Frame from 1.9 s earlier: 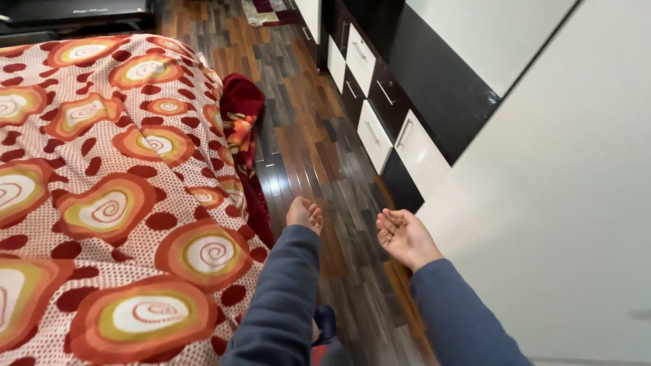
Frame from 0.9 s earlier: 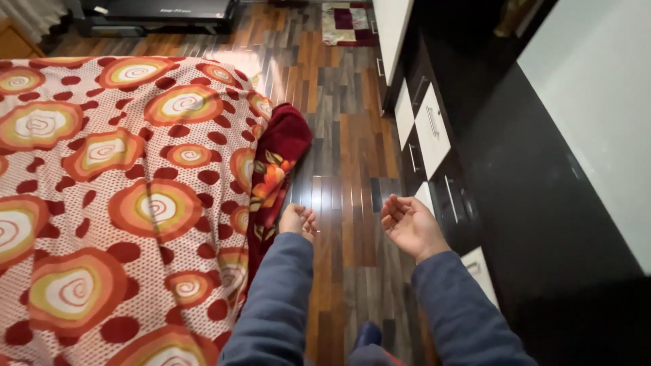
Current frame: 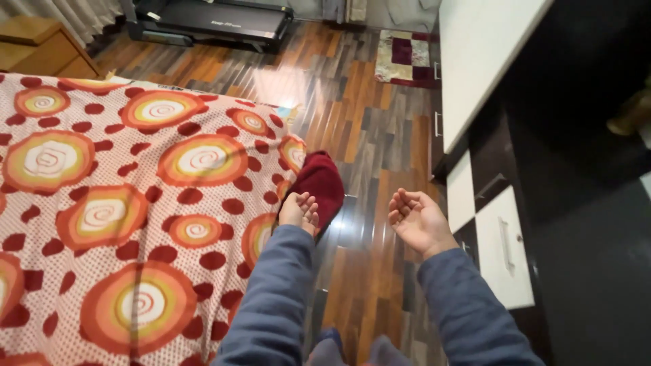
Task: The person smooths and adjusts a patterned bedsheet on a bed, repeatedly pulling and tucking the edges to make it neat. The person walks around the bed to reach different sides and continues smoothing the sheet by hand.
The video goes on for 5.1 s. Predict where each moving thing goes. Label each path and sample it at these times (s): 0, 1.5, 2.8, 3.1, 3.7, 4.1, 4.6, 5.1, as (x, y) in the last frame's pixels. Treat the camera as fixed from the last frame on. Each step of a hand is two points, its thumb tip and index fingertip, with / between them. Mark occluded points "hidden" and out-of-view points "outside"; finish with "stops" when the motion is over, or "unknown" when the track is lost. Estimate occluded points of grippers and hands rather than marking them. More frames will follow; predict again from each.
orange and red patterned bedsheet: (112, 224) (112, 224) (112, 224) (112, 224) (171, 154) (175, 140) (158, 104) (170, 66)
left hand: (304, 197)/(308, 193) (239, 78)/(239, 79) (210, 105)/(210, 109) (218, 119)/(218, 128) (230, 137)/(231, 146) (233, 131)/(233, 138) (235, 114)/(232, 123) (262, 91)/(258, 98)
right hand: (407, 194)/(400, 192) (295, 27)/(292, 30) (226, 78)/(226, 82) (225, 99)/(228, 102) (210, 92)/(216, 107) (207, 79)/(213, 91) (208, 56)/(213, 66) (256, 47)/(253, 57)

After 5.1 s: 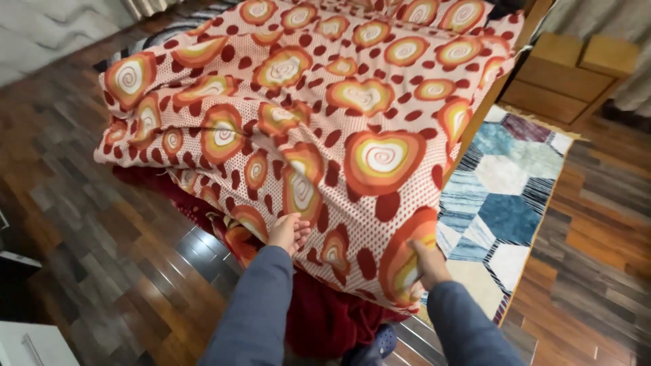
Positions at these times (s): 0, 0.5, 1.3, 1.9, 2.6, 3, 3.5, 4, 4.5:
orange and red patterned bedsheet: (310, 112) (290, 120) (308, 107) stops
left hand: (298, 218)/(300, 216) (284, 230)/(289, 235) (278, 232)/(281, 230) (256, 226)/(260, 222) (63, 270)/(72, 261) (22, 269)/(34, 259) (2, 202)/(13, 197) outside outside
right hand: (405, 239)/(414, 241) (377, 293)/(379, 295) (431, 288)/(429, 275) (391, 227)/(388, 225) (201, 222)/(201, 221) (147, 213)/(149, 212) (109, 147)/(111, 148) (73, 104)/(76, 105) (23, 86)/(27, 87)

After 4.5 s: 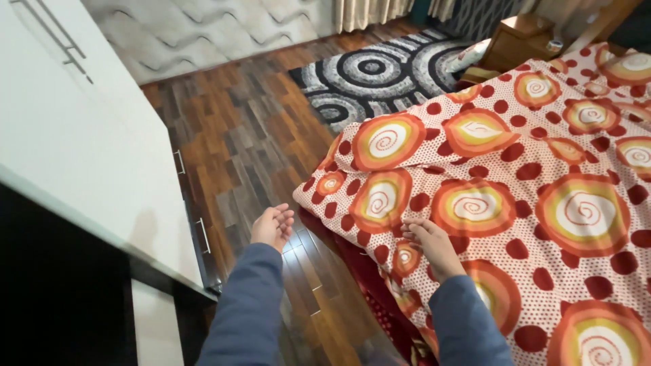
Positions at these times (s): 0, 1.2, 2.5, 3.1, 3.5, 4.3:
orange and red patterned bedsheet: (529, 208) (529, 208) (529, 208) (472, 172) (470, 174) (483, 132)
left hand: (281, 214)/(288, 208) (318, 99)/(323, 101) (364, 113)/(365, 118) (384, 134)/(375, 133) (385, 135)/(373, 135) (381, 103)/(378, 110)
right hand: (412, 227)/(405, 222) (391, 103)/(390, 104) (393, 126)/(394, 130) (413, 162)/(410, 162) (411, 170)/(408, 171) (403, 141)/(401, 142)

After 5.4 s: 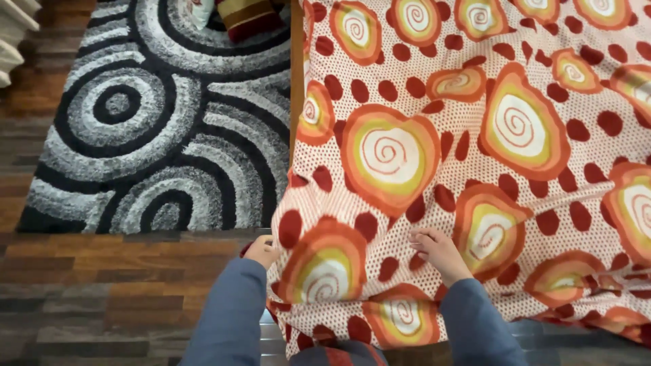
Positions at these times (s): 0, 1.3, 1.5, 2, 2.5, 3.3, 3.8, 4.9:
orange and red patterned bedsheet: (478, 153) (448, 98) stops
left hand: (282, 252)/(278, 239) (414, 294)/(414, 286) (473, 317)/(473, 309) outside outside outside outside outside
right hand: (417, 235)/(411, 232) outside outside outside outside outside outside outside

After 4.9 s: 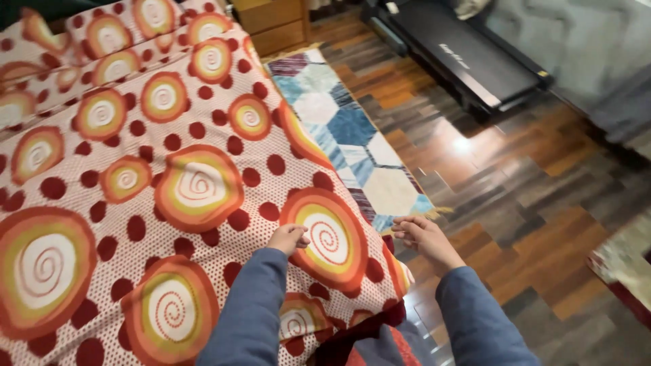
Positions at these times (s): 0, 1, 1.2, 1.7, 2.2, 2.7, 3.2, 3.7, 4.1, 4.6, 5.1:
orange and red patterned bedsheet: (148, 203) (148, 203) (148, 203) (231, 218) (215, 214) (177, 232) (187, 274) (280, 286) (256, 299) (122, 244) (122, 244)
left hand: (302, 232)/(308, 230) (308, 246)/(296, 249) (309, 248)/(294, 248) (306, 253)/(294, 251) (306, 255)/(298, 256) (297, 271)/(294, 267) (312, 314)/(307, 305) (386, 273)/(378, 265) (361, 306)/(354, 299) (366, 335)/(357, 328) outside
right hand: (402, 225)/(396, 221) (366, 197)/(365, 200) (361, 195)/(362, 199) (337, 177)/(339, 194) (339, 186)/(340, 187) (336, 192)/(338, 192) (374, 225)/(372, 222) (466, 236)/(457, 233) (431, 240)/(428, 233) (398, 230)/(389, 221) (346, 275)/(336, 267)

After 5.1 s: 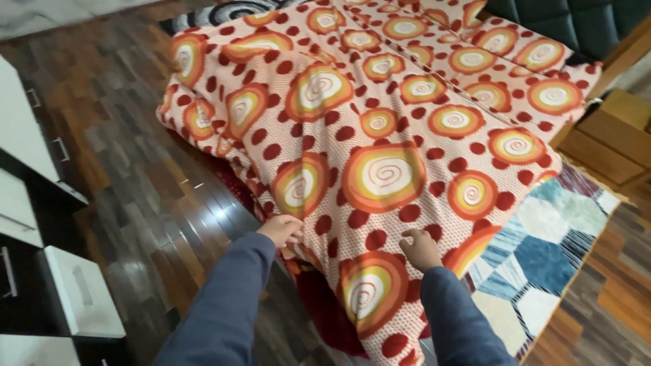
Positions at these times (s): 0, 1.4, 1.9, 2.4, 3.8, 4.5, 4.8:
left hand: (299, 225)/(301, 224) (150, 109)/(160, 116) (126, 71)/(136, 74) (85, 37)/(96, 40) outside outside (191, 29)/(197, 34)
right hand: (401, 240)/(402, 233) (230, 114)/(232, 111) (196, 69)/(199, 69) (143, 43)/(148, 44) outside/(177, 1) (167, 2)/(176, 8) (193, 23)/(199, 30)

